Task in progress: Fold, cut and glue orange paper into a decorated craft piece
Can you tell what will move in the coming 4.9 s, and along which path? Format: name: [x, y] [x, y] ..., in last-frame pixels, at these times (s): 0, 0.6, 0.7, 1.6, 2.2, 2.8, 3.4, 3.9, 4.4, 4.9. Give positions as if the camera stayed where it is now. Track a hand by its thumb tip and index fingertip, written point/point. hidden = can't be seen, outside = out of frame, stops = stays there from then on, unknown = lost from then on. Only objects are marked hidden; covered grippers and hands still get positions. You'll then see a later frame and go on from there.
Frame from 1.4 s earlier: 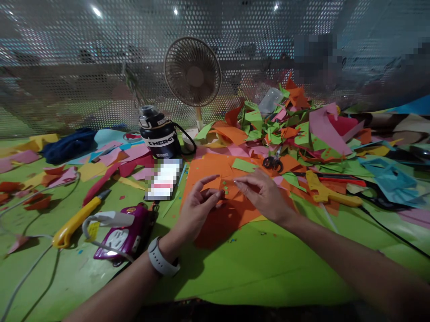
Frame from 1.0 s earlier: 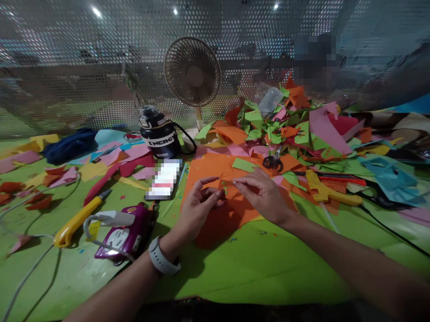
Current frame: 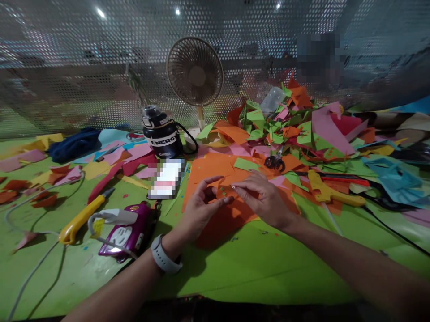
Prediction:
folded orange paper strip with green dots: [226, 191] [230, 189] [232, 187] [231, 188] [228, 190] [228, 191] [224, 187] [229, 174] [246, 167] [246, 173]
left hand: [231, 198]/[223, 179] [223, 190]/[213, 172] [214, 181]/[207, 169] [206, 175]/[207, 183] [230, 194]/[221, 178] [208, 177]/[208, 175] [227, 190]/[222, 196] [228, 191]/[227, 189] [243, 178]/[242, 187] [262, 183]/[257, 185]
right hand: [235, 189]/[229, 190] [238, 184]/[233, 186] [240, 182]/[234, 182] [240, 183]/[234, 184] [235, 189]/[230, 191] [236, 187]/[231, 189] [244, 176]/[239, 174] [248, 170]/[249, 174] [262, 162]/[260, 167] [306, 143]/[294, 139]

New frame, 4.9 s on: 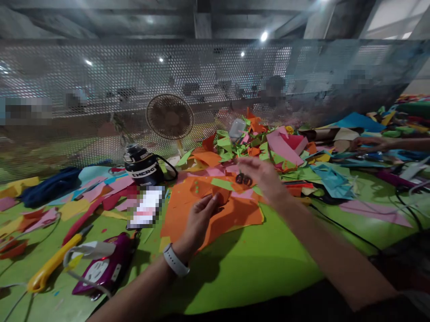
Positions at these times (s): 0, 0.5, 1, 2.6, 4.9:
folded orange paper strip with green dots: [210, 191] [202, 195] [200, 196] [193, 194] [192, 195]
yellow hot glue gun: [284, 198] [284, 198] [285, 203] [230, 199] [229, 201]
left hand: [221, 197]/[221, 199] [212, 199]/[210, 201] [210, 199]/[207, 201] stops
right hand: [244, 163]/[240, 160] [307, 188]/[299, 185] [302, 209]/[284, 198] [221, 209]/[226, 209] [220, 211]/[226, 212]

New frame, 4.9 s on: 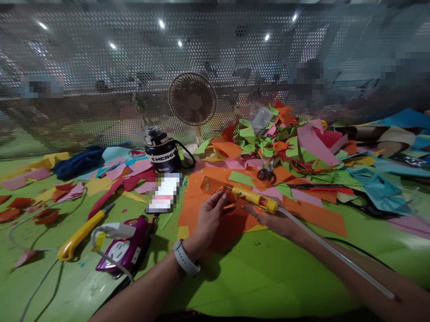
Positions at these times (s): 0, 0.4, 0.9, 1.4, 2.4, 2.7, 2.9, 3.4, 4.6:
folded orange paper strip with green dots: [215, 188] [215, 188] [212, 186] [211, 187] [205, 182] [206, 183] [208, 182] [212, 185] [225, 194]
yellow hot glue gun: [257, 199] [256, 199] [262, 203] [323, 203] [314, 199] [312, 198] stops
left hand: [232, 195]/[232, 193] [231, 194]/[231, 192] [229, 193]/[227, 193] [223, 191]/[220, 193] [216, 186]/[214, 188] [216, 188]/[215, 189] [218, 189]/[216, 189] [221, 192]/[219, 193] [233, 203]/[232, 209]
right hand: [244, 209]/[250, 211] [242, 209]/[249, 210] [256, 204]/[260, 203] [317, 213]/[311, 196] [293, 200]/[288, 203] [287, 198]/[288, 193] [281, 194]/[277, 196] [294, 205]/[291, 201] [262, 168]/[258, 162]

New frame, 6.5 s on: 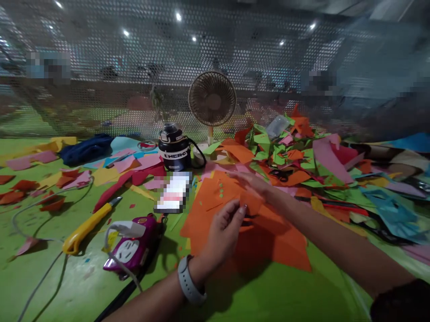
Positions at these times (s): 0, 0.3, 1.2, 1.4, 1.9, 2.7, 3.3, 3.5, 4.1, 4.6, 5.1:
folded orange paper strip with green dots: [236, 197] [236, 197] [239, 204] [239, 204] [239, 205] [234, 203] [235, 204] [236, 205] [236, 205] [243, 205] [244, 205]
left hand: [250, 208]/[250, 211] [250, 207]/[246, 209] [256, 213]/[252, 217] [256, 214]/[254, 214] [256, 214]/[255, 210] [255, 214]/[253, 211] [255, 213]/[255, 209] [255, 213]/[256, 208] [256, 216]/[257, 209] [259, 217]/[255, 219] [256, 216]/[252, 227]

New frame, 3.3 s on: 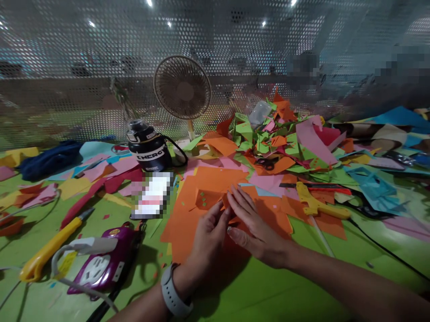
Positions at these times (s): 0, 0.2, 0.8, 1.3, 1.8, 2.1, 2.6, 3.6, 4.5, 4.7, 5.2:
folded orange paper strip with green dots: [215, 201] [215, 201] [216, 202] [224, 200] [225, 200] stops
left hand: [235, 208]/[237, 203] [235, 209]/[238, 202] [236, 211]/[239, 203] [239, 212]/[238, 214] [236, 211]/[235, 222] [235, 211]/[235, 222] [236, 213]/[236, 225] [236, 214]/[236, 228] [235, 211]/[234, 225] stops
right hand: [225, 232]/[225, 193] [225, 232]/[224, 193] [222, 233]/[222, 196] [242, 195]/[241, 197] [240, 200]/[242, 205] [239, 203]/[243, 208] [239, 202]/[243, 208] [240, 209]/[244, 212] [239, 207]/[242, 209] [238, 207]/[242, 207] [239, 208]/[244, 203]

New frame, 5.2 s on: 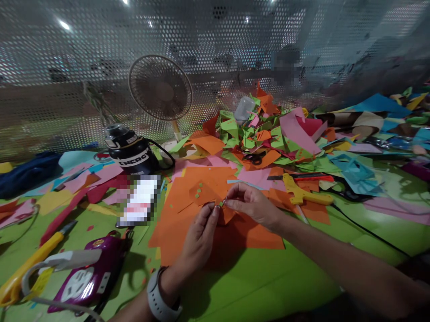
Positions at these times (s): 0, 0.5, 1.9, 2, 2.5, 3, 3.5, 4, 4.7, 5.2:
folded orange paper strip with green dots: [213, 199] [207, 196] [211, 202] [210, 202] [210, 201] [210, 201] [211, 199] [212, 199] [204, 201] [204, 196]
left hand: [219, 208]/[221, 219] [216, 206]/[221, 213] [220, 211]/[229, 211] [221, 211]/[229, 212] [221, 213]/[228, 211] [221, 213]/[226, 216] [221, 210]/[224, 209] [223, 209]/[226, 217] [220, 207]/[220, 217] [224, 209]/[222, 201]
right hand: [224, 205]/[230, 199] [227, 203]/[229, 204] [226, 202]/[226, 204] [225, 201]/[226, 204] [226, 201]/[229, 205] [224, 200]/[228, 205] [227, 195]/[230, 198] [225, 199]/[227, 202] [222, 206]/[223, 205] [223, 199]/[226, 197]

